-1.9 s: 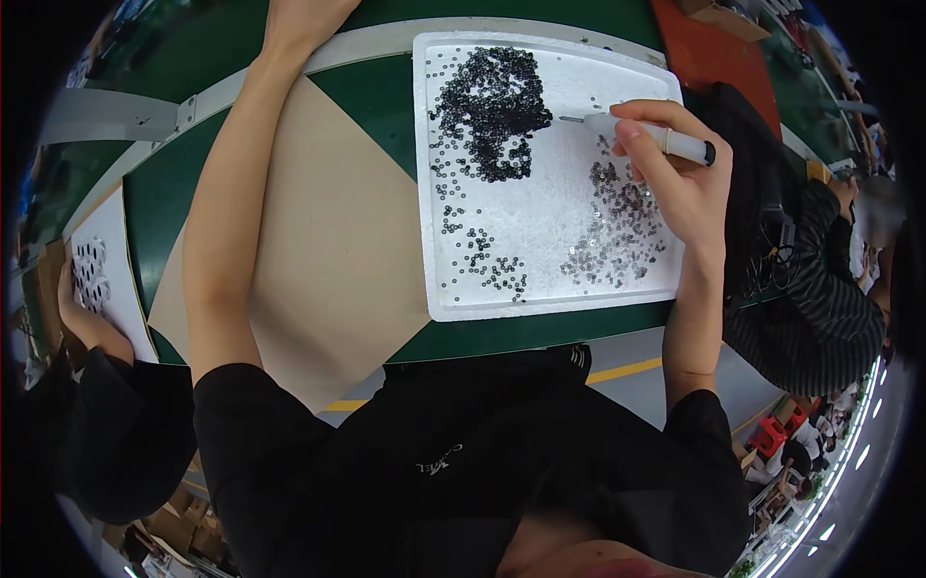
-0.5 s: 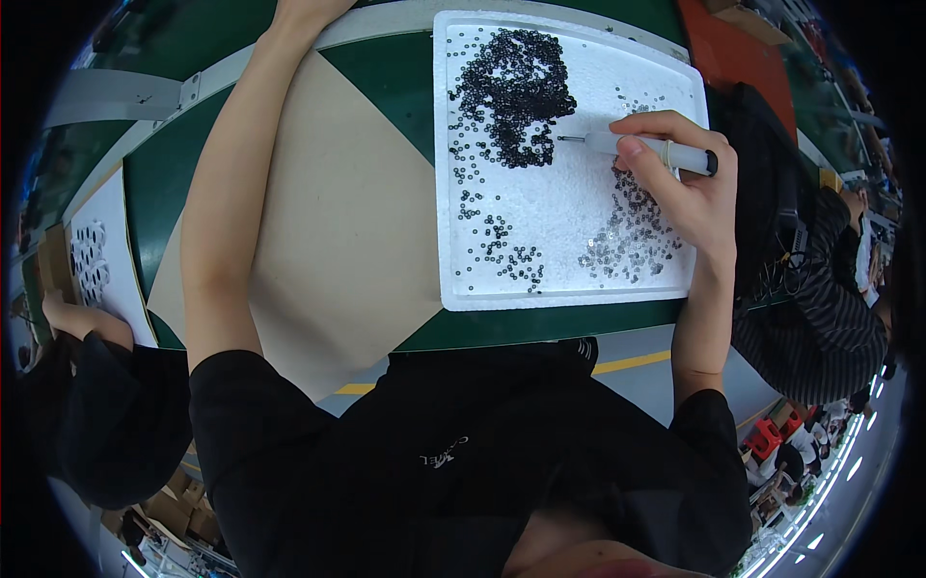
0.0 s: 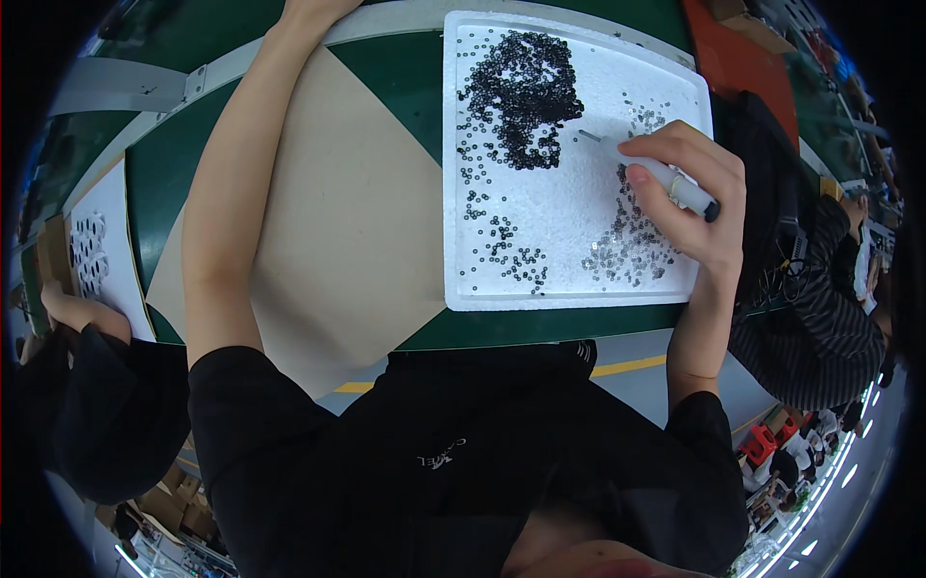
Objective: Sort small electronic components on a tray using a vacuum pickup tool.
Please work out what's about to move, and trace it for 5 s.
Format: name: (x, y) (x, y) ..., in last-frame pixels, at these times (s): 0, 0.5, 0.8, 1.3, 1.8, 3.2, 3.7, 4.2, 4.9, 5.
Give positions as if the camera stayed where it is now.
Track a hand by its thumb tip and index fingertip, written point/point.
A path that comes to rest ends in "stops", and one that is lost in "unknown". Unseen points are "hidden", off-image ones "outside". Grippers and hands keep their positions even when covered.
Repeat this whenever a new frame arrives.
white pen-shaped pickup tool: (658, 173) (707, 138) (729, 139) (720, 135) (726, 151) (815, 200) (795, 186) (777, 191) (742, 107) (740, 104)
black cylindrical fan housing: hidden outside (675, 3) (710, 29) (741, 48) (810, 106) stops
left hand: outside outside outside outside/(690, 0) (762, 23)/(711, 5) (810, 33)/(780, 41) unknown
right hand: (635, 174)/(631, 150) (702, 156)/(694, 110) (718, 148)/(735, 98) (705, 146)/(732, 102) (715, 159)/(735, 112) (805, 193)/(837, 174) (784, 182)/(819, 164) (768, 191)/(789, 156) (752, 118)/(750, 86) (751, 115)/(745, 84)

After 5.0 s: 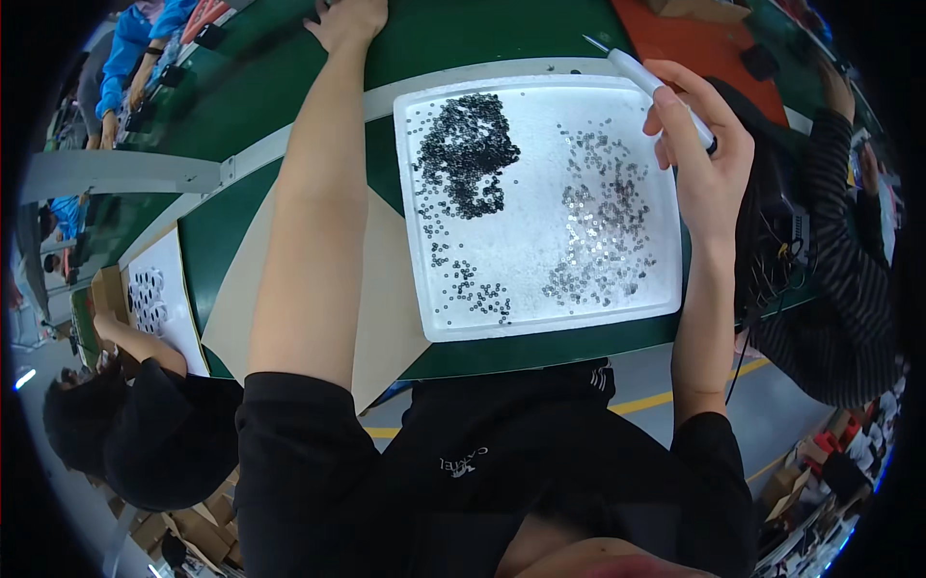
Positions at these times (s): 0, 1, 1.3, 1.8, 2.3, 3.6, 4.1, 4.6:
white pen-shaped pickup tool: (655, 91) (641, 113) (638, 118) (649, 108) (593, 153) stops

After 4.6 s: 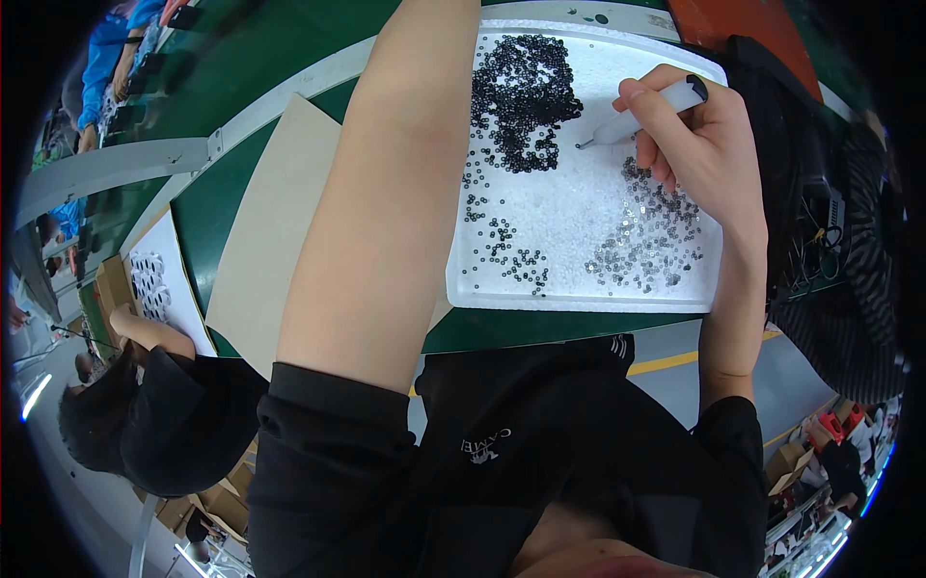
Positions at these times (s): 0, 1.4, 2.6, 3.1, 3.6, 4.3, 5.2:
white pen-shaped pickup tool: (647, 111) (651, 111) (721, 115) (767, 93) (778, 113) (745, 138) (748, 146)
black cylindrical fan housing: hidden hidden outside outside outside outside (736, 52)
right hand: (630, 90)/(621, 109) (629, 91)/(629, 109) (737, 104)/(704, 100) (808, 102)/(759, 65) (828, 129)/(781, 92) (737, 149)/(758, 98) (734, 138)/(752, 105)

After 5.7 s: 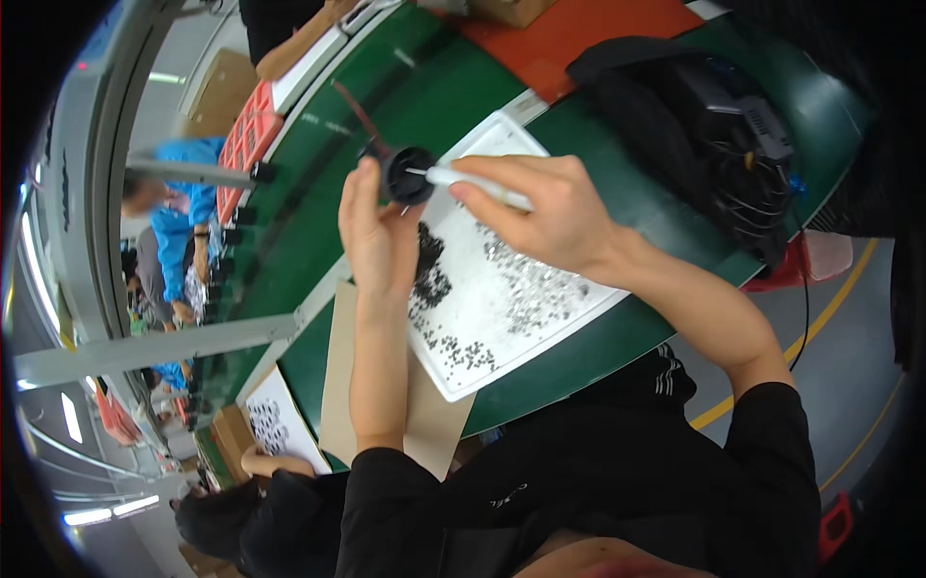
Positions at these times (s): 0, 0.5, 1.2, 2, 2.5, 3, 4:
white pen-shaped pickup tool: (475, 185) (495, 181) (491, 185) (512, 127) (539, 143) (528, 150) (535, 151)
black cylindrical fan housing: (407, 173) (534, 11) hidden hidden hidden hidden hidden
black cylindrical fan housing: (262, 172) (262, 172) (262, 172) (250, 195) (244, 210) (248, 208) hidden
left hand: (362, 162)/(380, 160) outside/(486, 2) (328, 187)/(304, 189) (277, 207)/(262, 202) (255, 202)/(240, 208) (252, 201)/(247, 206) unknown
right hand: (469, 191)/(463, 165) (480, 189)/(479, 151) (489, 193)/(482, 165) (520, 132)/(515, 107) (529, 125)/(535, 123) (512, 144)/(522, 134) (519, 137)/(530, 132)

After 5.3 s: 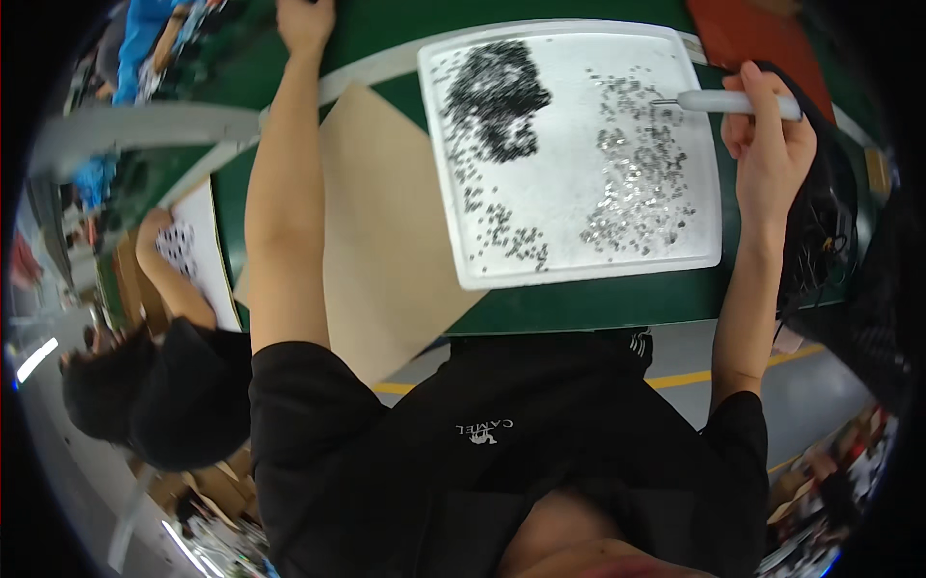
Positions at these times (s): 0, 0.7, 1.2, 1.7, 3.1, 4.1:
white pen-shaped pickup tool: (731, 103) (595, 123) (602, 121) (592, 116) (605, 106) (721, 121)
black cylindrical fan housing: hidden hidden hidden hidden (517, 21) (464, 15)
left hand: outside outside outside outside outside/(509, 3) outside
right hand: (743, 76)/(723, 80) (584, 98)/(591, 110) (592, 95)/(597, 110) (580, 99)/(590, 106) (587, 111)/(582, 67) (722, 135)/(721, 81)

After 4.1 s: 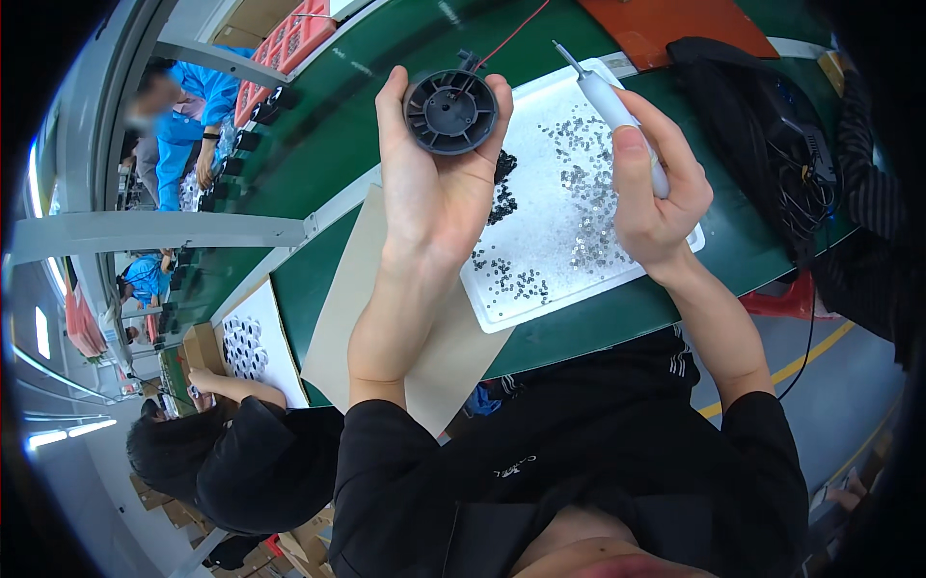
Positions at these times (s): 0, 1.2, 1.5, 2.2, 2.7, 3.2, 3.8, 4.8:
white pen-shaped pickup tool: (619, 124) (640, 151) (626, 162) (663, 147) (634, 142) (623, 129) (620, 126) (569, 188)
black cylindrical fan housing: (450, 110) outside outside outside outside hidden hidden hidden
black cylindrical fan housing: hidden (289, 88) (289, 88) (282, 103) (335, 140) hidden hidden hidden
left hand: (389, 73)/(450, 81) (389, 66)/(363, 63) (348, 78)/(326, 80) (306, 76)/(298, 76) (350, 109)/(336, 103) (364, 109)/(347, 99) (371, 108)/(353, 93) (356, 108)/(341, 95)
right hand: (622, 135)/(609, 94) (635, 161)/(625, 112) (635, 176)/(626, 126) (659, 123)/(656, 110) (608, 110)/(621, 128) (601, 110)/(613, 124) (595, 112)/(611, 122) (555, 170)/(560, 178)

